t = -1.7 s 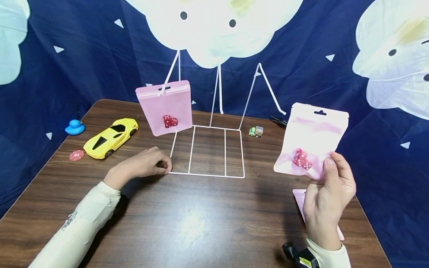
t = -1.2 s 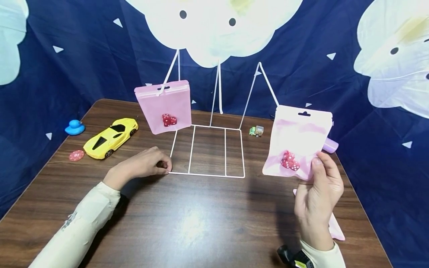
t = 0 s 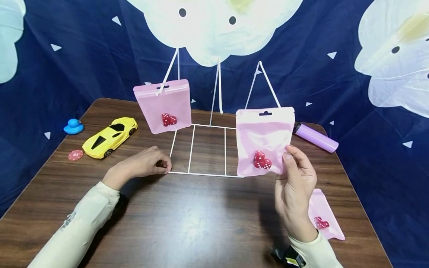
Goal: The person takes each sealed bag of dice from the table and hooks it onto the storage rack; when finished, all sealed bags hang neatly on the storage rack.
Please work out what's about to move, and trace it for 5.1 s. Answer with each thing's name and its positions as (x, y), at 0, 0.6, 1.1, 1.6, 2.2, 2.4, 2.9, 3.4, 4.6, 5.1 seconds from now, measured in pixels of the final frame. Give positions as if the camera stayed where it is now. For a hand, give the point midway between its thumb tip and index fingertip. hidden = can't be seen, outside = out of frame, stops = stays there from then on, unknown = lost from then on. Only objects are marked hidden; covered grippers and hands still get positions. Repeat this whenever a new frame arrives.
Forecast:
pink sealed bag of red dice: (264, 142) (256, 143) (250, 142) (235, 140) (224, 142) (223, 141) (223, 141) (222, 138) (218, 114) (218, 114)
right hand: (281, 149) (276, 150) (269, 149) (255, 147) (244, 149) (244, 148) (243, 147) (244, 145) (248, 143) (245, 146)

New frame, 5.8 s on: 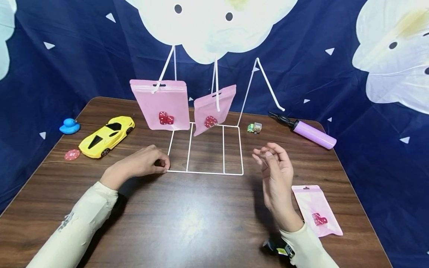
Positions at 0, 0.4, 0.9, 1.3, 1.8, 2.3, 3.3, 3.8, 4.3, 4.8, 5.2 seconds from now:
right hand: (262, 148) (269, 154) (280, 162) (286, 166) (292, 171) (301, 175) (323, 190) (332, 198) (331, 205) (327, 208) (326, 209)

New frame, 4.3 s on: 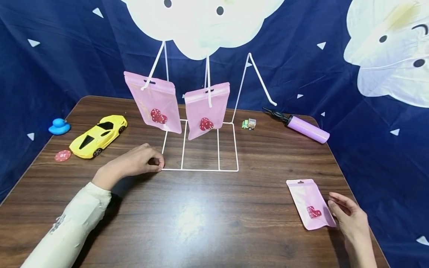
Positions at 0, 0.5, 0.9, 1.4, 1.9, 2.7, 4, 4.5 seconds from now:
pink sealed bag of red dice: (311, 204) (311, 204) (311, 204) (310, 204) (310, 206) (315, 192) (317, 160) (320, 154)
right hand: (325, 198) (321, 201) (320, 203) (319, 204) (320, 202) (328, 190) (333, 165) (334, 159)

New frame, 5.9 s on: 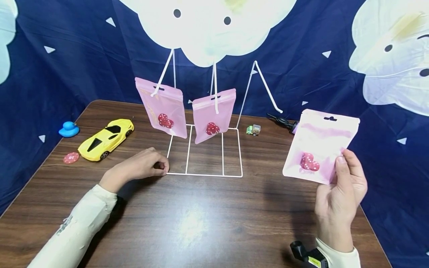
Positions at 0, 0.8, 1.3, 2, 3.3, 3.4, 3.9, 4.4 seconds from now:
pink sealed bag of red dice: (320, 147) (300, 145) (292, 142) (285, 142) (274, 139) (274, 140) (262, 110) (262, 110)
right hand: (335, 152) (316, 148) (306, 144) (300, 142) (289, 140) (289, 139) (296, 143) (291, 148)

